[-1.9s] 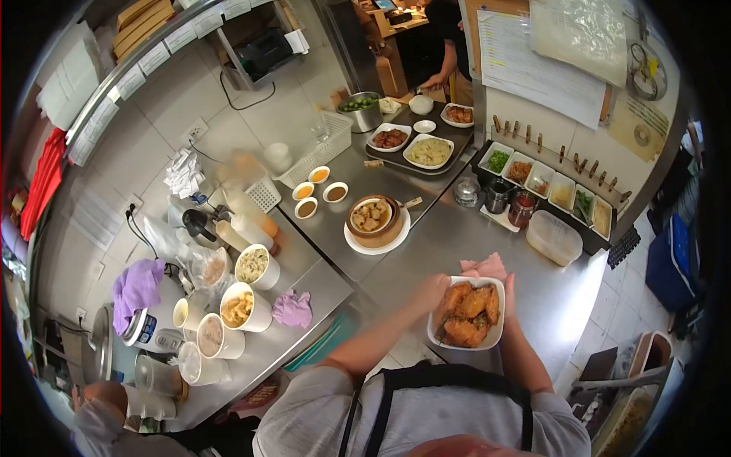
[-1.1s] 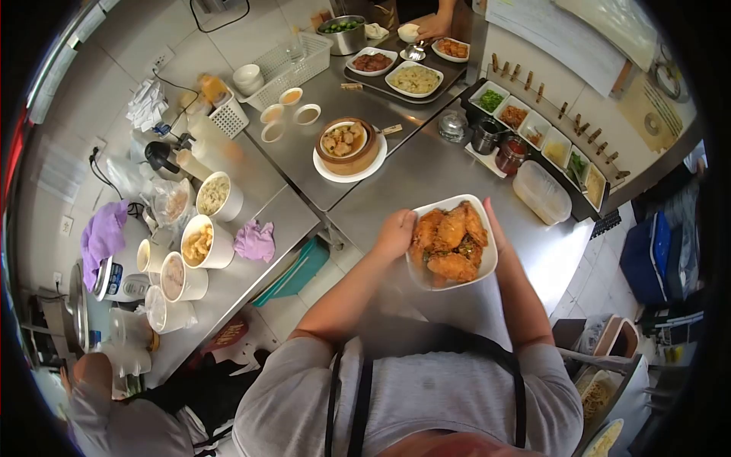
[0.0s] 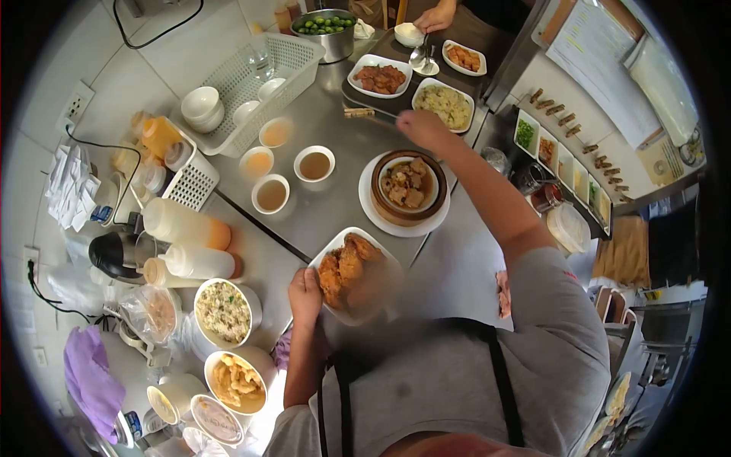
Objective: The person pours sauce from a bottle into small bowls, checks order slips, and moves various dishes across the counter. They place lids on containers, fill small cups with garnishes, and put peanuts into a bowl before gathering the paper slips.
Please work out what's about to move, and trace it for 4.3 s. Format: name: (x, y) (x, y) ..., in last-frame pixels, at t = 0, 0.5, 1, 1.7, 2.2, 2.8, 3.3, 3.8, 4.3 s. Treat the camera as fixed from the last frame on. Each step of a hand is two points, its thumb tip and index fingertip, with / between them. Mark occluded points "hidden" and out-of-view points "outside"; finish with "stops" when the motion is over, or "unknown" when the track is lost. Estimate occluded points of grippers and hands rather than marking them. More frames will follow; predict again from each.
white dish of fried chicken wings: (353, 274) (353, 273) (339, 268) (388, 288) (407, 287) (387, 284) (442, 280) (475, 286) (471, 271)
bamboo steamer on a white plate: (407, 190) (407, 190) (407, 190) (407, 190) (407, 190) (407, 190) (407, 190) (407, 190) (404, 174)
wooden clothespin: (359, 113) (454, 118) (558, 140) (631, 199) hidden hidden hidden hidden hidden
wooden clothespin: hidden hidden hidden hidden hidden hidden (608, 275) (560, 290) (532, 256)
left hand: (310, 268)/(314, 278) (308, 267)/(315, 278) (310, 267)/(317, 271) (379, 297)/(371, 294) (389, 300)/(389, 300) (368, 297)/(370, 294) (418, 288)/(413, 289) (433, 271)/(433, 276) (392, 212)/(397, 208)
right hand: (403, 127)/(404, 127) (362, 113)/(359, 111) (579, 142)/(575, 140) (640, 202)/(640, 199) (625, 190)/(625, 185) (622, 181)/(620, 179) (557, 221)/(556, 220) (505, 247)/(508, 234) (484, 302)/(483, 285)

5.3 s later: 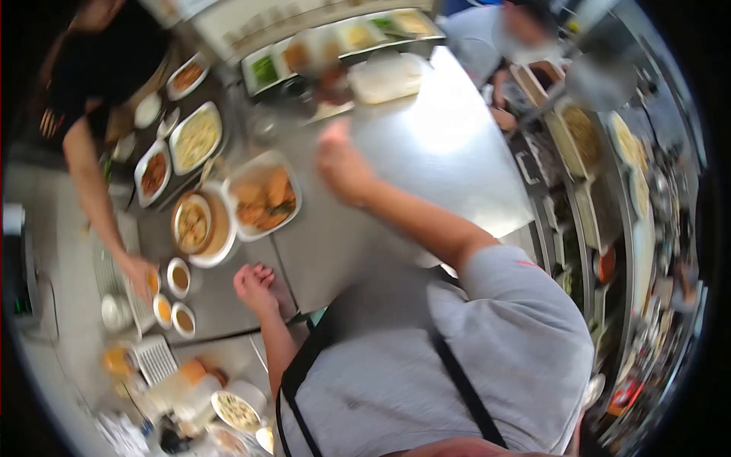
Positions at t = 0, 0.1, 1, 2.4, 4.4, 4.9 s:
pink cloth: (333, 143) (312, 152) (465, 162) stops
left hand: (246, 269)/(246, 265) (247, 270)/(246, 266) (301, 279)/(292, 277) (283, 380)/(288, 362) unknown
right hand: (331, 176)/(333, 168) (322, 181)/(317, 159) (588, 144)/(586, 139) (298, 314)/(293, 313) (251, 284)/(255, 281) (251, 278)/(249, 280)

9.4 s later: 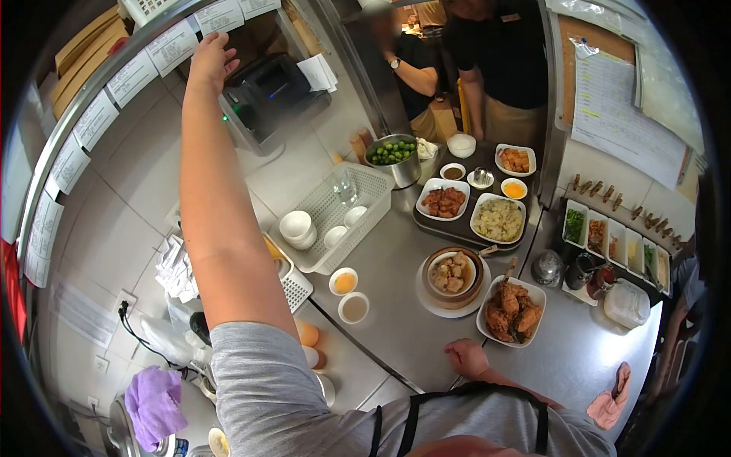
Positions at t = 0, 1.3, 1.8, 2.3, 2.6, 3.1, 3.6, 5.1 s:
white paper order slip: (219, 16) hidden hidden hidden (232, 28) (355, 148) (427, 329) (224, 27)

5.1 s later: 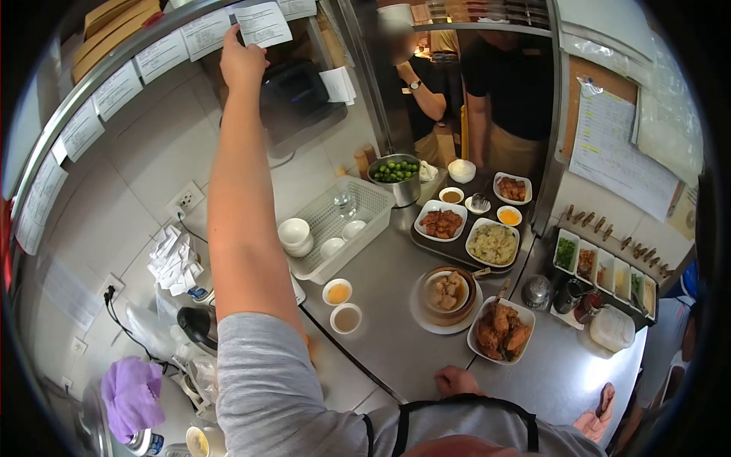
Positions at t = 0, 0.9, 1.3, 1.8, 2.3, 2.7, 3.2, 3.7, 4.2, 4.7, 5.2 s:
left hand: (252, 47)/(235, 30) (250, 48)/(244, 40) (393, 275)/(400, 283) (438, 376)/(439, 370) (434, 377)/(431, 376) (435, 377)/(431, 377) (436, 379)/(433, 381) (438, 377)/(437, 382) (435, 374)/(438, 378) (433, 371)/(436, 376) (431, 361)/(433, 367)

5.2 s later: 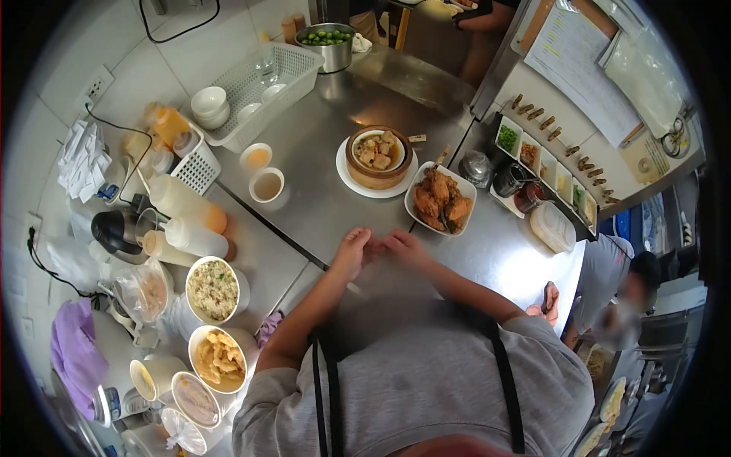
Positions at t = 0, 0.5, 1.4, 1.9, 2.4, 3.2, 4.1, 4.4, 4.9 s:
white dish of fried chicken wings: (441, 200) (440, 198) (423, 126) stops
bamboo steamer on a white plate: (378, 158) (379, 154) (374, 95) stops
wooden clothespin: (442, 158) (442, 154) (427, 115) (419, 96) (419, 96) hidden hidden hidden hidden
small purple cloth: (270, 328) (270, 328) (270, 328) (270, 328) (270, 328) (270, 328) (302, 292) (286, 320) (293, 328)
left hand: (367, 228)/(369, 234) (360, 175)/(358, 177) (365, 129)/(369, 134) (358, 218)/(366, 218) (354, 404)/(359, 387) (222, 455)/(227, 450) (206, 448)/(183, 438) (204, 449)/(182, 438) (185, 436)/(167, 425)
right hand: (388, 242)/(386, 248) (455, 224)/(458, 216) (428, 166)/(426, 162) (387, 212)/(389, 213) (384, 210)/(386, 207) (349, 312)/(355, 287) (317, 301)/(308, 290) (284, 326)/(281, 306) (253, 354)/(252, 335)

